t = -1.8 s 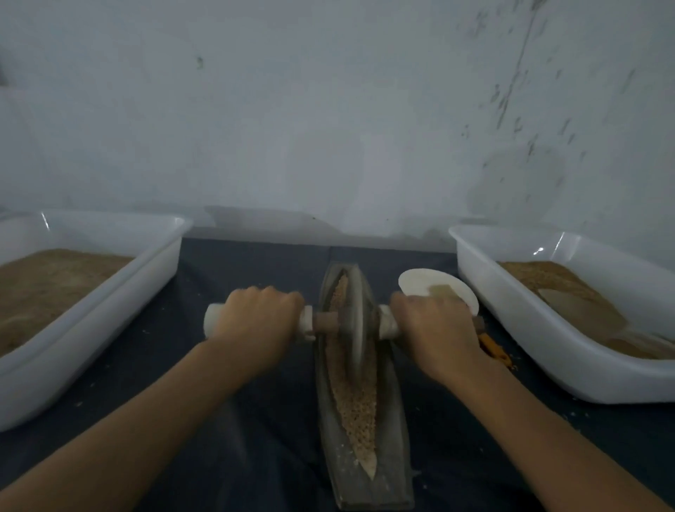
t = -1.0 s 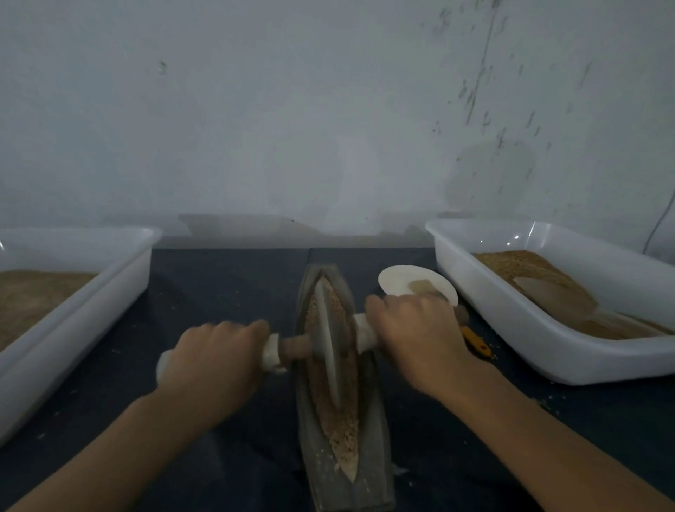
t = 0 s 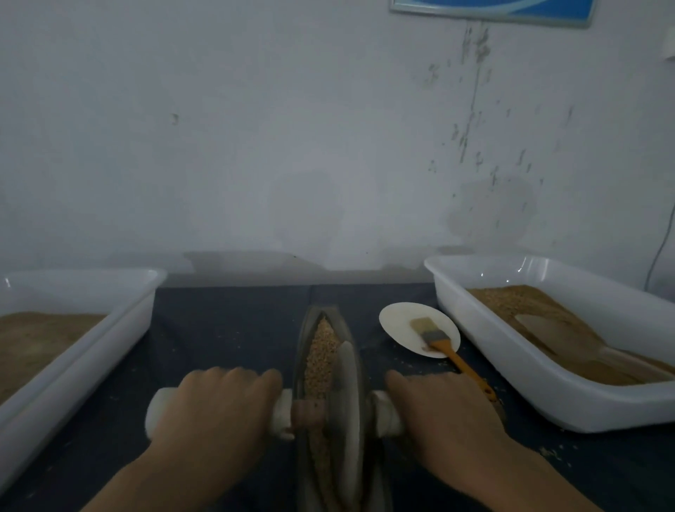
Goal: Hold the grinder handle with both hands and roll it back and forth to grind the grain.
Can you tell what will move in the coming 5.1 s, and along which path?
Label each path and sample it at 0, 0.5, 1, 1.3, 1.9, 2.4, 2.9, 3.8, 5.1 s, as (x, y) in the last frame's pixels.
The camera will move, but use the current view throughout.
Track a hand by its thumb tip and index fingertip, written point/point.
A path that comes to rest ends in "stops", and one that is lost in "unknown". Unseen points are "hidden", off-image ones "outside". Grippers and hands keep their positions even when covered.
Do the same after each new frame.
metal grinding wheel with two handles: (346, 416) (340, 394) (331, 356) (340, 404) (332, 363) (327, 365) (349, 425) (339, 378) (333, 425)
left hand: (279, 410)/(266, 397) (278, 399)/(269, 383) (283, 352)/(278, 347) (273, 417)/(268, 395) (278, 364)/(269, 358) (272, 370)/(260, 367) (262, 436)/(257, 414) (276, 365)/(270, 361) (266, 439)/(244, 429)
right hand: (386, 421)/(392, 400) (382, 395)/(381, 384) (368, 355)/(373, 345) (392, 421)/(394, 402) (380, 360)/(382, 349) (390, 359)/(385, 345) (408, 440)/(416, 422) (390, 389)/(396, 378) (420, 437)/(411, 411)

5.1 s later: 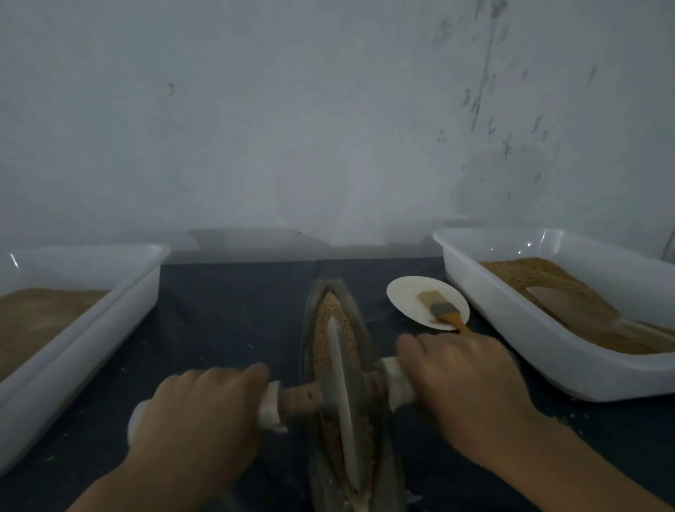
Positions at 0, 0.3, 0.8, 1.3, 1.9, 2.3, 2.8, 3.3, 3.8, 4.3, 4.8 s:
metal grinding wheel with two handles: (342, 395) (338, 329) (346, 397) (340, 346) (347, 322) (350, 397) (349, 343) (333, 324) (347, 392) (338, 335) (342, 330)
left hand: (275, 408)/(253, 398) (278, 332)/(271, 328) (279, 406)/(259, 399) (283, 349)/(272, 343) (284, 316)/(282, 308) (260, 447)/(259, 416) (282, 346)/(279, 333) (279, 331)/(272, 328) (280, 400)/(256, 395) (281, 342)/(274, 333) (285, 330)/(279, 320)
right hand: (429, 406)/(421, 381) (378, 322)/(385, 311) (432, 412)/(424, 385) (386, 342)/(389, 330) (381, 323)/(387, 313) (437, 433)/(429, 392) (390, 348)/(393, 338) (379, 318)/(379, 304) (441, 417)/(427, 389) (384, 333)/(384, 319) (380, 326)/(385, 314)

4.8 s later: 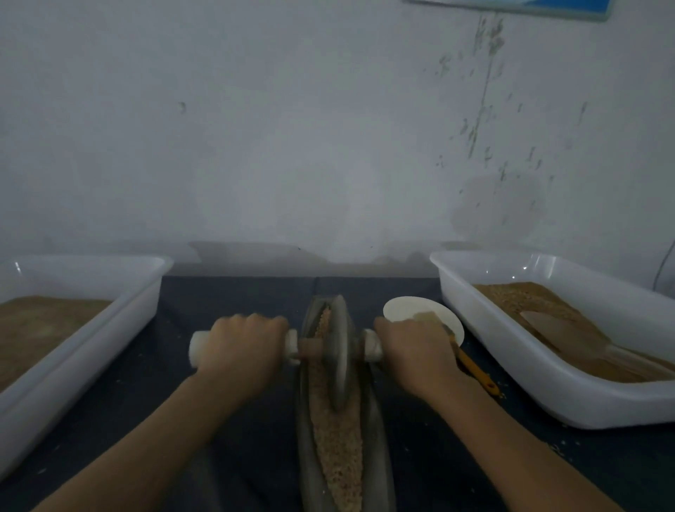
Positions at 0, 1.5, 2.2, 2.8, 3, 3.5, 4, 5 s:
metal grinding wheel with two handles: (339, 348) (343, 344) (342, 365) (356, 401) (345, 348) (360, 419) (333, 336) (344, 402)
left hand: (282, 347)/(277, 337) (279, 337)/(278, 330) (276, 366)/(265, 359) (258, 417)/(255, 397) (280, 343)/(274, 335) (241, 440)/(246, 419) (275, 336)/(271, 329) (240, 442)/(242, 417)
right hand: (376, 346)/(381, 334) (384, 355)/(392, 348) (404, 378)/(411, 360) (429, 437)/(434, 410) (390, 349)/(399, 343) (456, 461)/(448, 432) (387, 337)/(391, 329) (430, 414)/(428, 395)

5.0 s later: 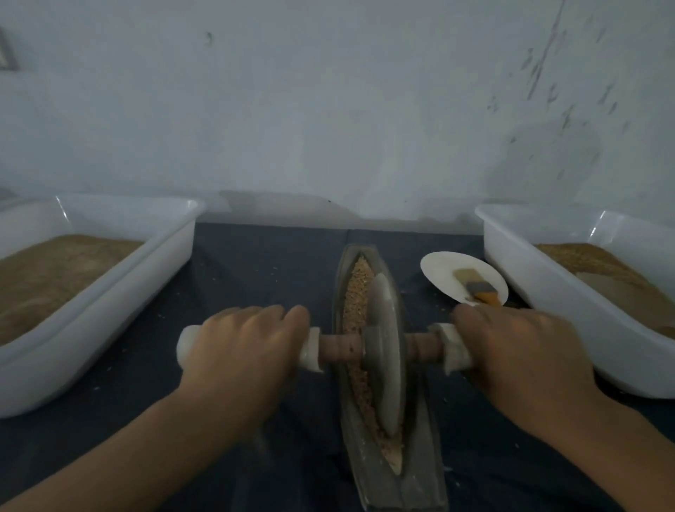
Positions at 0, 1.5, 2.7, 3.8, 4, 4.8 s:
metal grinding wheel with two handles: (384, 349) (384, 354) (381, 282) (384, 355) (385, 318) (377, 308)
left hand: (277, 379)/(281, 356) (287, 386)/(285, 362) (313, 266)/(314, 259) (296, 369)/(285, 347) (308, 306)/(306, 293) (309, 308)/(303, 293)
right hand: (473, 368)/(476, 348) (477, 378)/(477, 352) (422, 290)/(429, 284) (474, 393)/(469, 362) (436, 341)/(442, 321) (438, 322)/(439, 307)

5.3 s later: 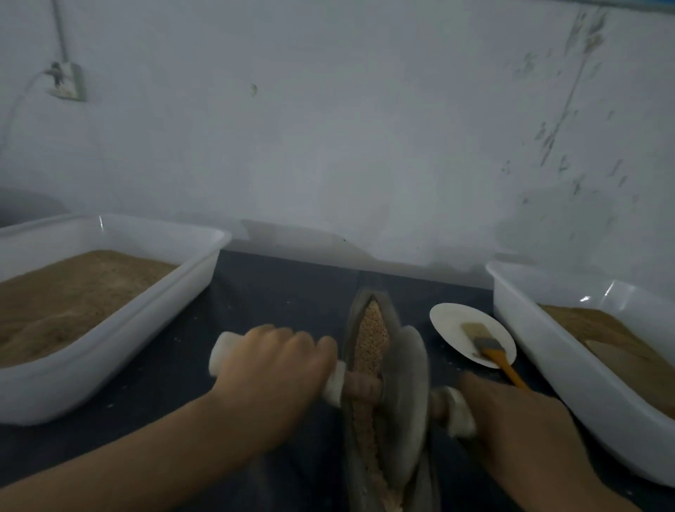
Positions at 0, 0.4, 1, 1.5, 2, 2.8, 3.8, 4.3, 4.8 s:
metal grinding wheel with two handles: (404, 401) (382, 320) (384, 376) (392, 373) (381, 326) (383, 321) (369, 368) (383, 324) (394, 400)
left hand: (310, 379)/(320, 360) (324, 316)/(322, 305) (314, 370)/(309, 356) (316, 358)/(318, 345) (324, 321)/(324, 313) (327, 313)/(325, 307) (317, 377)/(300, 361) (331, 313)/(326, 306) (294, 404)/(297, 380)
right hand: (441, 412)/(450, 402) (427, 331)/(433, 319) (462, 404)/(460, 386) (451, 414)/(457, 391) (427, 330)/(434, 321) (423, 327)/(428, 318) (456, 387)/(449, 369) (431, 338)/(439, 327) (466, 445)/(474, 418)

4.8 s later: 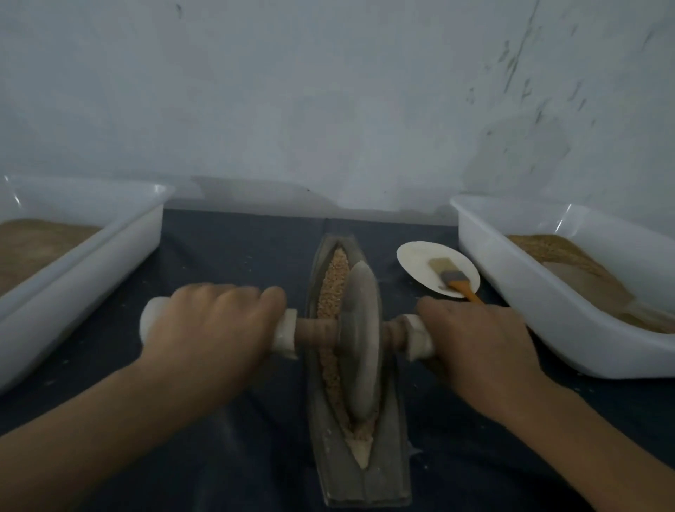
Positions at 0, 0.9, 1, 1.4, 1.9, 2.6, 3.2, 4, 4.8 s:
metal grinding wheel with two handles: (360, 337) (351, 296) (351, 270) (362, 332) (328, 268) (347, 260) (355, 301) (348, 286) (342, 281)
left hand: (258, 353)/(254, 329) (281, 289)/(273, 280) (288, 259)/(282, 252) (251, 330)/(253, 325) (284, 279)/(270, 277) (288, 252)/(285, 247) (274, 297)/(274, 283) (282, 281)/(278, 271) (282, 286)/(275, 275)
right hand: (433, 369)/(438, 343) (407, 311)/(416, 296) (394, 275)/(407, 269) (433, 372)/(443, 346) (402, 268)/(397, 254) (388, 264)/(398, 254) (404, 318)/(416, 301) (403, 302)/(410, 285) (396, 277)/(397, 265)

